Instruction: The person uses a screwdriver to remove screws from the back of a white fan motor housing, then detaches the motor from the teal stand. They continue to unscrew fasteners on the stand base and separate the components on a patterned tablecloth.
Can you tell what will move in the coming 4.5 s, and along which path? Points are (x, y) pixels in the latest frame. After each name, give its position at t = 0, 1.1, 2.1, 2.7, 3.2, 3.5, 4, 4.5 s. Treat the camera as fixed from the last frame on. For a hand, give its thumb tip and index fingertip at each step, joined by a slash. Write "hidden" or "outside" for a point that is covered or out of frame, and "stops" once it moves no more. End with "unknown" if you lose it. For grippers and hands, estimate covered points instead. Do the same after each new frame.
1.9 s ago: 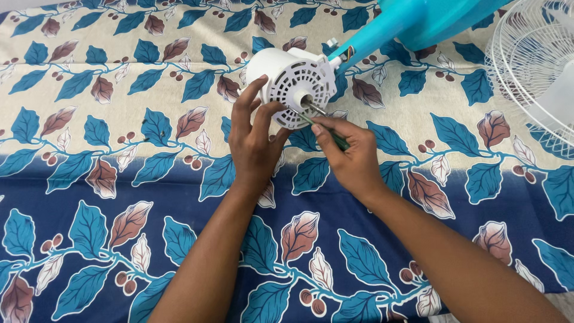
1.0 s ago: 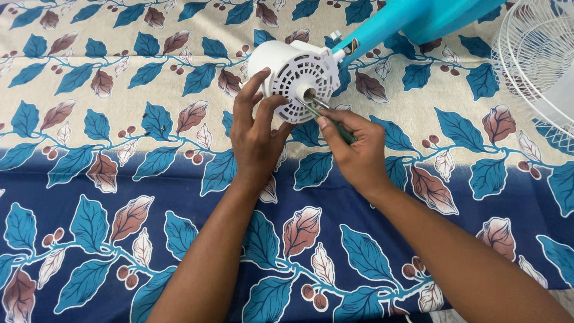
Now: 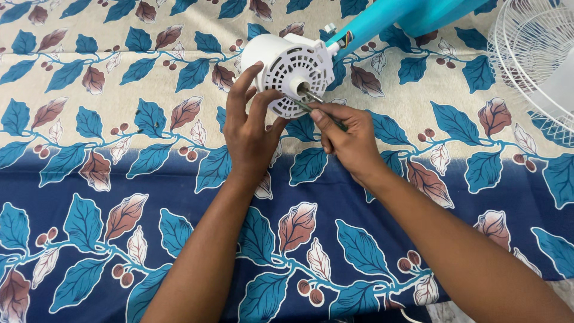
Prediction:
right hand: (314, 115)/(306, 107) (309, 120)/(298, 125) (316, 114)/(303, 119) (312, 117)/(307, 113) (311, 120)/(309, 112) (310, 121)/(310, 113) (313, 118)/(313, 110) (313, 120)/(312, 107)

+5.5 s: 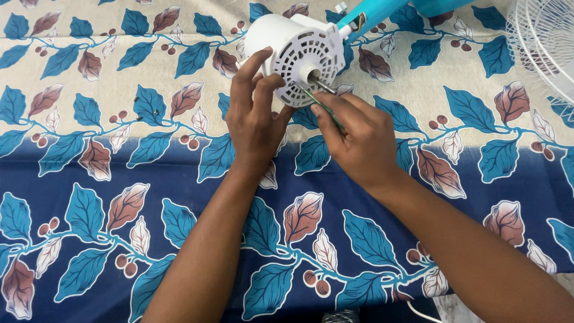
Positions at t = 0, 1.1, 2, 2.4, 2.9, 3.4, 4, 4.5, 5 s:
teal table fan with white motor housing: (352, 25) (353, 38) (353, 38) (354, 38) (353, 38) (353, 38) (353, 36) (353, 38) (354, 41)
green-handled screwdriver: (326, 109) (329, 112) (326, 106) (329, 105) (328, 101) (325, 109) (308, 109) (327, 104) (347, 97)
left hand: (298, 99)/(280, 80) (269, 98)/(293, 50) (261, 109)/(278, 53) (261, 108)/(277, 53) (260, 108)/(278, 54) (261, 106)/(277, 52) (261, 107)/(277, 53) (262, 108)/(278, 54) (290, 110)/(289, 100)
right hand: (315, 110)/(318, 95) (310, 112)/(319, 104) (313, 107)/(316, 100) (313, 105)/(315, 101) (317, 101)/(320, 97) (312, 108)/(316, 104) (306, 113)/(313, 108) (316, 104)/(318, 100) (341, 88)/(337, 92)

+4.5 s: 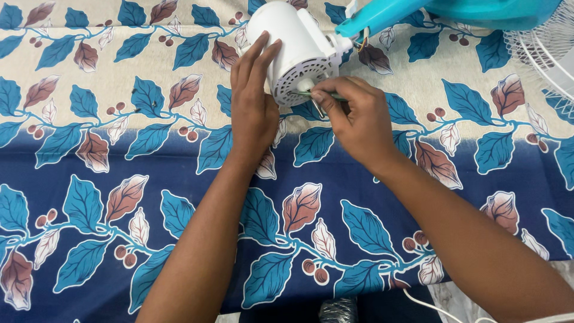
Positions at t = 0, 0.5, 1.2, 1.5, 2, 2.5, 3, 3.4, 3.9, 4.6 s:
green-handled screwdriver: (326, 94) (346, 87) (350, 88) (349, 87) (348, 86) (348, 88) (351, 78) (409, 33) (404, 27) (383, 52)
left hand: (260, 100)/(277, 45) (289, 101)/(288, 91) (295, 101)/(290, 100) (294, 98)/(292, 96) (136, 98)/(129, 95) (124, 103)/(116, 93) (157, 85)/(123, 24) (230, 71)/(209, 13) (240, 79)/(226, 37) (338, 133)/(299, 39)
right hand: (315, 95)/(317, 91) (340, 79)/(336, 83) (345, 77)/(337, 83) (345, 77)/(338, 83) (344, 74)/(336, 82) (343, 75)/(334, 83) (350, 65)/(341, 74) (435, 25)/(416, 30) (413, 45)/(420, 22) (383, 52)/(371, 63)

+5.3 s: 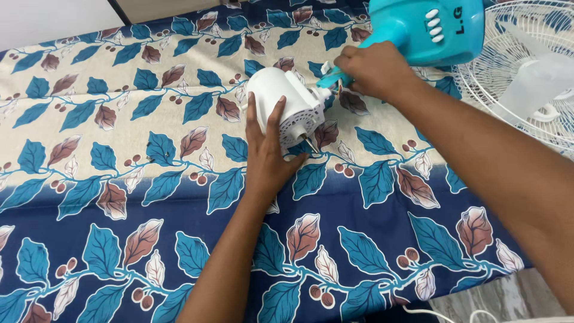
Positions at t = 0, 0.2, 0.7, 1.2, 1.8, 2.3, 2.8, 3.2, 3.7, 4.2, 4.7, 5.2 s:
teal table fan with white motor housing: (334, 77) (329, 79) (310, 84) (311, 92) (315, 96) (300, 60) (310, 68) stops
green-handled screwdriver: hidden hidden hidden hidden hidden hidden hidden hidden hidden (389, 90) (367, 70) (401, 57)
left hand: (307, 159)/(283, 97) (301, 152)/(267, 95) (282, 137)/(208, 98) (263, 142)/(233, 96) (248, 111)/(155, 120) (316, 151)/(280, 100) (320, 165)/(295, 110) (329, 156)/(303, 100) (354, 67)/(326, 53) (350, 90)/(346, 59) (341, 84)/(331, 72) (345, 85)/(332, 72)
right hand: (355, 86)/(342, 67) (350, 90)/(344, 74) (333, 89)/(326, 65) (324, 110)/(315, 79) (297, 105)/(321, 78) (283, 66)/(312, 34) (295, 60)/(330, 54) (306, 81)/(335, 57) (407, 81)/(382, 94) (382, 95)/(382, 77) (375, 80)/(371, 73) (395, 62)/(393, 51)

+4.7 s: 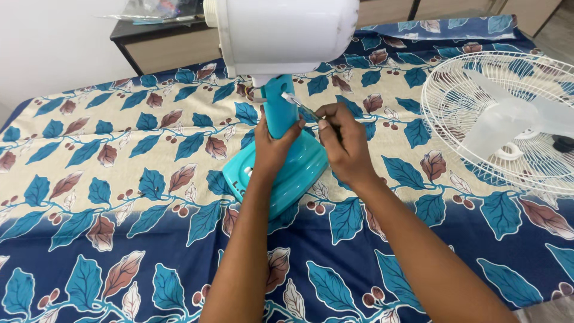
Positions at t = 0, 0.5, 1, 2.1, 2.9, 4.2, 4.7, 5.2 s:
green-handled screwdriver: (314, 115) (334, 106) (329, 87) (300, 93) (299, 97) (298, 93) stops
left hand: (301, 124)/(293, 115) (304, 126)/(294, 114) (305, 125)/(293, 112) (298, 108)/(277, 90) (295, 109)/(269, 86) (296, 106)/(271, 85) (243, 114)/(220, 60) (150, 85)/(155, 42)
right hand: (321, 122)/(318, 116) (330, 110)/(327, 101) (322, 91)/(317, 83) (304, 96)/(307, 103) (303, 99)/(298, 115) (304, 96)/(308, 101) (305, 101)/(305, 99) (314, 104)/(311, 96)

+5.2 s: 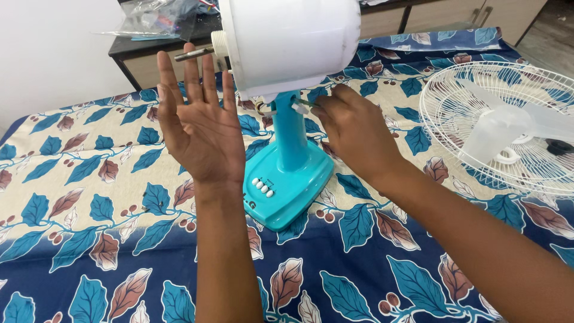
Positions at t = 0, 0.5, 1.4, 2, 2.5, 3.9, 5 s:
left hand: (162, 97)/(165, 57) (170, 93)/(163, 49) (174, 92)/(167, 45) (174, 96)/(169, 48) stops

